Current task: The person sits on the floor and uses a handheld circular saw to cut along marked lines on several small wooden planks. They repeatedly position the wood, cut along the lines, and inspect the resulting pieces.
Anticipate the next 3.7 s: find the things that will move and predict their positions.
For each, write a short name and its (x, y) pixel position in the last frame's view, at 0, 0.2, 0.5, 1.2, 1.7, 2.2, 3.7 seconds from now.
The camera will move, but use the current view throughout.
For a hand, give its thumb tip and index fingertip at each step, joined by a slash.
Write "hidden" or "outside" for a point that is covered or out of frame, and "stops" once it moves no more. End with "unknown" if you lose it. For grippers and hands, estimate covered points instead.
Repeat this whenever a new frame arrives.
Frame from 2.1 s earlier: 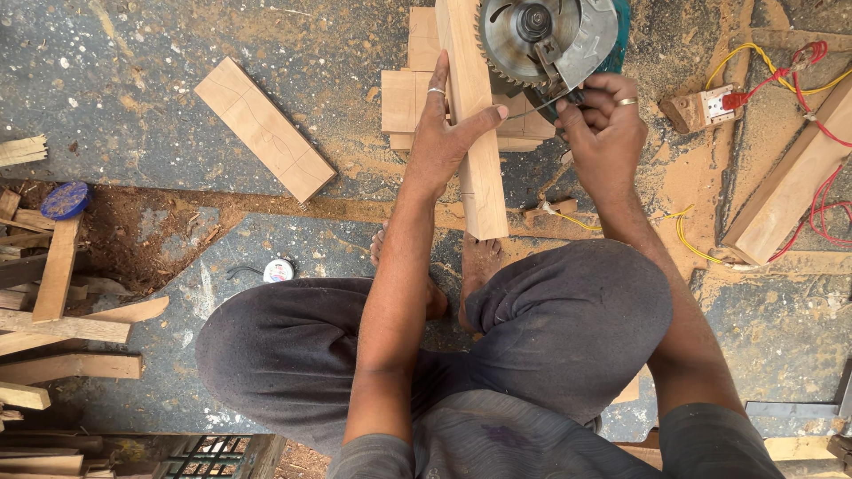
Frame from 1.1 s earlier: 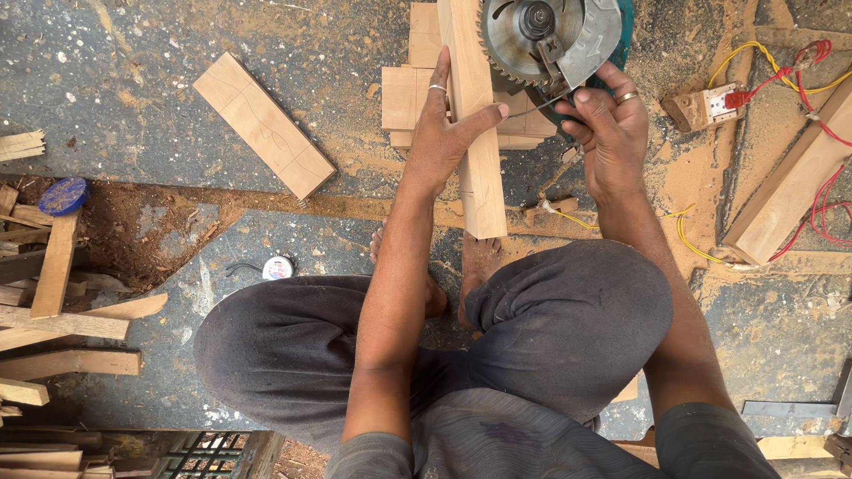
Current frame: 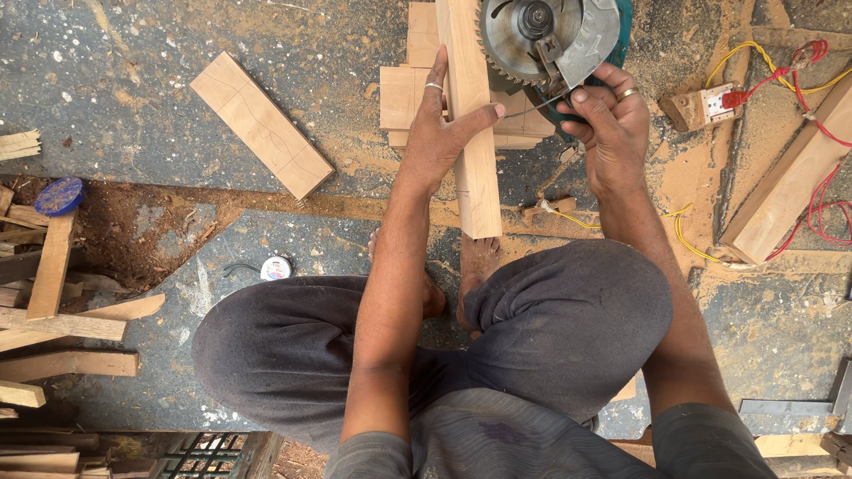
teal and silver circular saw: (560, 39) (561, 39) (562, 39) (562, 38) (562, 37) (557, 28) (529, 8)
marked light wooden plank: (470, 108) (470, 109) (470, 108) (473, 106) (476, 102) (476, 100) (330, 76)
left hand: (497, 116)/(440, 52) (499, 115)/(441, 54) (498, 115)/(442, 54) (503, 112)/(443, 51) (507, 110)/(446, 53) (505, 110)/(443, 60) (296, 89)/(334, 61)
right hand: (580, 93)/(593, 70) (567, 100)/(590, 83) (581, 89)/(578, 104) (567, 99)/(590, 93) (600, 74)/(568, 106) (558, 96)/(588, 75) (585, 14)/(575, 13)

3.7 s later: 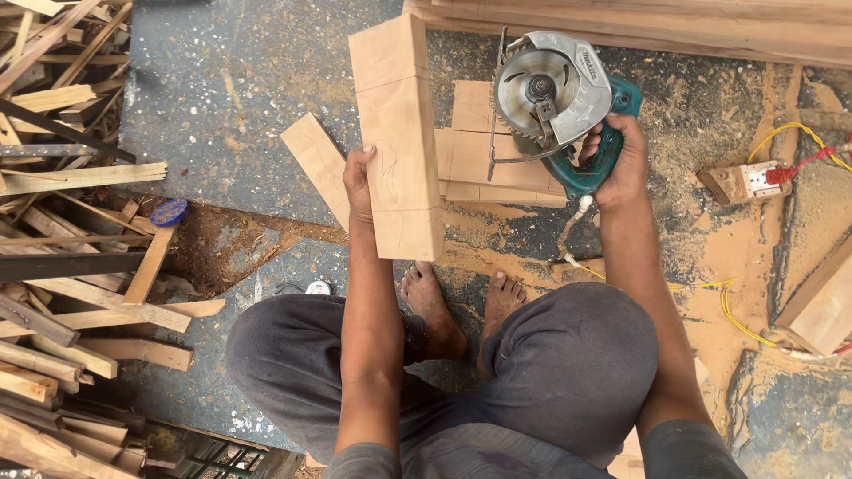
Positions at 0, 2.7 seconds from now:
teal and silver circular saw: (566, 109) (628, 148)
right hand: (613, 117)/(606, 116) (667, 104)/(667, 118)

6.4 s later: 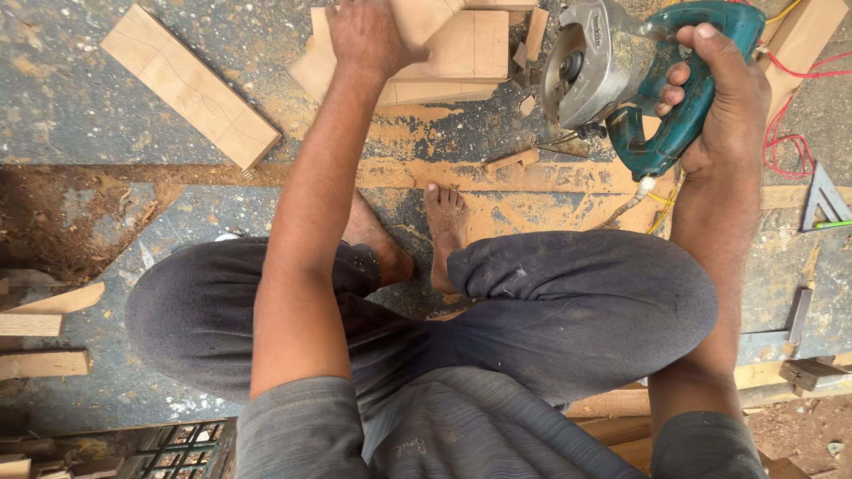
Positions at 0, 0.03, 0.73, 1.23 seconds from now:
teal and silver circular saw: (639, 73) (641, 72) (650, 46) outside
marked light wooden plank: (407, 21) (404, 17) (394, 46) (394, 46)
left hand: (425, 47)/outside (425, 47)/outside (343, 96)/(342, 112) (505, 104)/(507, 84)
right hand: (707, 29)/(688, 35) (710, 27)/(690, 34) (730, 31)/(728, 7) (639, 39)/(639, 6)

